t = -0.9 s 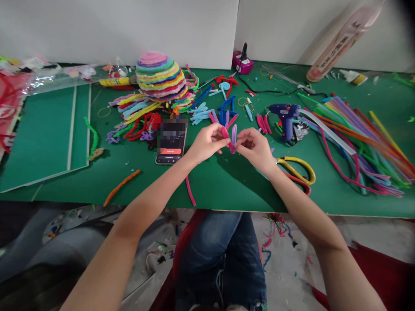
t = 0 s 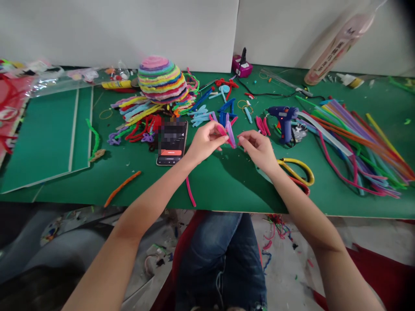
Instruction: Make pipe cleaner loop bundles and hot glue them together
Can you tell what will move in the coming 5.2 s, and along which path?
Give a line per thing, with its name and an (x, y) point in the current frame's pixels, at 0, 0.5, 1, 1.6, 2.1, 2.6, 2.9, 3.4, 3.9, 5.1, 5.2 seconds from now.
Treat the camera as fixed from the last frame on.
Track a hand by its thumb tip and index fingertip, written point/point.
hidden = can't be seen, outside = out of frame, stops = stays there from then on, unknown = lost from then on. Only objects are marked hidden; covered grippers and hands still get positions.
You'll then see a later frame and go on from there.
pink and purple pipe cleaner bundle: (228, 133) (227, 131) (230, 130) (230, 140) (236, 148) (238, 143) stops
left hand: (230, 137)/(223, 134) (229, 133)/(222, 130) (232, 133)/(229, 133) (225, 139)/(229, 135) (229, 147)/(240, 144) (237, 142)/(237, 143) (236, 141)/(236, 142) (236, 142)/(236, 145) (236, 143)/(237, 145) (233, 133)/(235, 148) (236, 135)/(237, 149)
right hand: (238, 137)/(237, 140) (234, 141)/(233, 146) (237, 138)/(238, 145) (248, 129)/(259, 148) (240, 140)/(237, 143) (237, 141)/(240, 140) (236, 142)/(240, 139) (236, 142)/(240, 141) (236, 142)/(239, 142) (239, 137)/(242, 138) (240, 137)/(242, 138)

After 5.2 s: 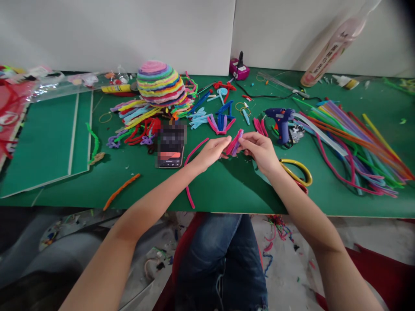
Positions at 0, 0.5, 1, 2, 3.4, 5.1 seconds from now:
pink and purple pipe cleaner bundle: (234, 144) (237, 143) (231, 143) (223, 137) (217, 128) (212, 124)
blue hot glue gun: (281, 118) (281, 118) (281, 118) (283, 119) (266, 131) (294, 117)
left hand: (234, 137)/(235, 151) (237, 147)/(236, 150) (232, 135)/(231, 146) (224, 136)/(220, 135) (220, 127)/(218, 129) (213, 120)/(211, 122)
right hand: (237, 139)/(240, 139) (235, 141)/(238, 141) (237, 151)/(228, 152) (276, 126)/(282, 124) (251, 139)/(255, 140) (282, 121)/(283, 126)

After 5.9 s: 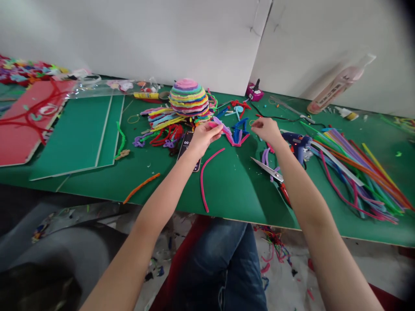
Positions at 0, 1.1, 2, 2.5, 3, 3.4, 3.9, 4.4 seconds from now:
pink and purple pipe cleaner bundle: (217, 125) (233, 138) (239, 157) stops
folded blue pipe cleaner: hidden (266, 141) (250, 158) (248, 158) stops
left hand: (223, 125)/(221, 127) (236, 138)/(233, 140) (244, 160)/(240, 157) (245, 162)/(240, 159) stops
right hand: (254, 130)/(252, 128) (262, 141)/(262, 139) (246, 162)/(248, 150) (246, 162)/(248, 150) (244, 161)/(246, 152) stops

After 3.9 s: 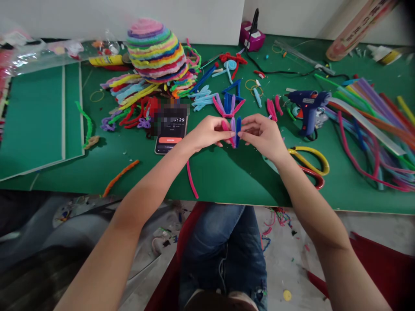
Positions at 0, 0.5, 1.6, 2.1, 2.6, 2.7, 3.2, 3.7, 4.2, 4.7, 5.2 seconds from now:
pink and purple pipe cleaner bundle: (231, 131) (231, 131) (230, 132) (230, 129) (234, 122) (235, 122) (235, 122) (232, 125) (238, 133) (241, 128) (239, 123)
folded blue pipe cleaner: (238, 131) (238, 131) (237, 131) (236, 128) (243, 121) (242, 121) (242, 121) (240, 126) (246, 135) (246, 133) (244, 127)
left hand: (238, 135)/(230, 136) (239, 136)/(230, 136) (238, 135)/(231, 136) (238, 134)/(231, 133) (238, 138)/(234, 134) (239, 139)/(233, 134) (237, 137)/(232, 134) (233, 129)/(234, 125) (235, 128)/(246, 126) (234, 131)/(245, 128) (234, 105)/(238, 109)
right hand: (236, 136)/(241, 125) (235, 134)/(242, 124) (238, 129)/(242, 124) (234, 134)/(239, 128) (240, 127)/(245, 123) (240, 127)/(245, 124) (240, 125)/(245, 124) (237, 128)/(238, 128) (248, 118)/(248, 117) stops

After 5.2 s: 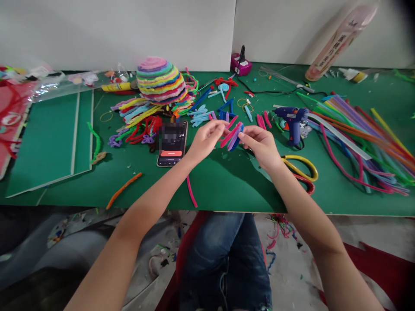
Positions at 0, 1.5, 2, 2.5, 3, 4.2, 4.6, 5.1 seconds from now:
pink and purple pipe cleaner bundle: (231, 136) (222, 131) (216, 128) (218, 126) (219, 127) (220, 131) (207, 120) (200, 112)
blue hot glue gun: (293, 117) (293, 115) (312, 102) (265, 129) (267, 130) (297, 109) (292, 116) (289, 116)
folded blue pipe cleaner: (236, 140) (225, 132) (220, 129) (222, 129) (222, 130) (223, 132) (212, 120) (205, 114)
left hand: (226, 123)/(230, 125) (229, 134)/(226, 132) (222, 124)/(221, 126) (223, 123)/(223, 127) (224, 125)/(223, 128) (225, 127)/(222, 130) (213, 118)/(207, 119) (207, 112)/(205, 115)
right hand: (237, 134)/(239, 134) (287, 127)/(297, 124) (292, 117)/(293, 112) (248, 136)/(254, 136) (250, 136)/(256, 134) (283, 115)/(287, 113) (279, 129)/(301, 123) (232, 102)/(226, 102)

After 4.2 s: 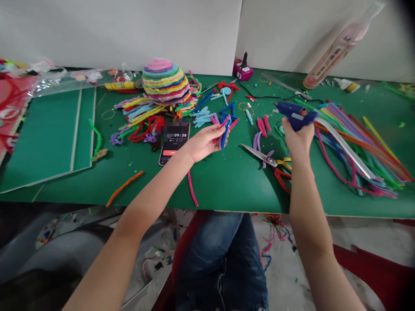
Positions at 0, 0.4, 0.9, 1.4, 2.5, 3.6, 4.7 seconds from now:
pink and purple pipe cleaner bundle: (224, 132) (211, 122) (204, 113) (208, 113) (225, 131) (229, 136) (230, 137)
blue hot glue gun: (296, 115) (291, 121) stops
folded blue pipe cleaner: (226, 134) (215, 122) (210, 116) (213, 117) (228, 133) (233, 139) (233, 140)
folded blue pipe cleaner: hidden hidden (230, 107) (238, 98) (247, 137) (239, 141) (237, 142)
left hand: (228, 129)/(226, 132) (217, 120)/(211, 121) (211, 114)/(210, 117) (214, 115)/(212, 118) (230, 132)/(226, 134) (234, 138)/(233, 138) (236, 141)/(235, 141)
right hand: (282, 119)/(286, 118) (278, 133)/(299, 128) (234, 106)/(228, 106) (237, 89)/(236, 89) (245, 125)/(241, 123) (239, 132)/(252, 133) (238, 136)/(248, 136)

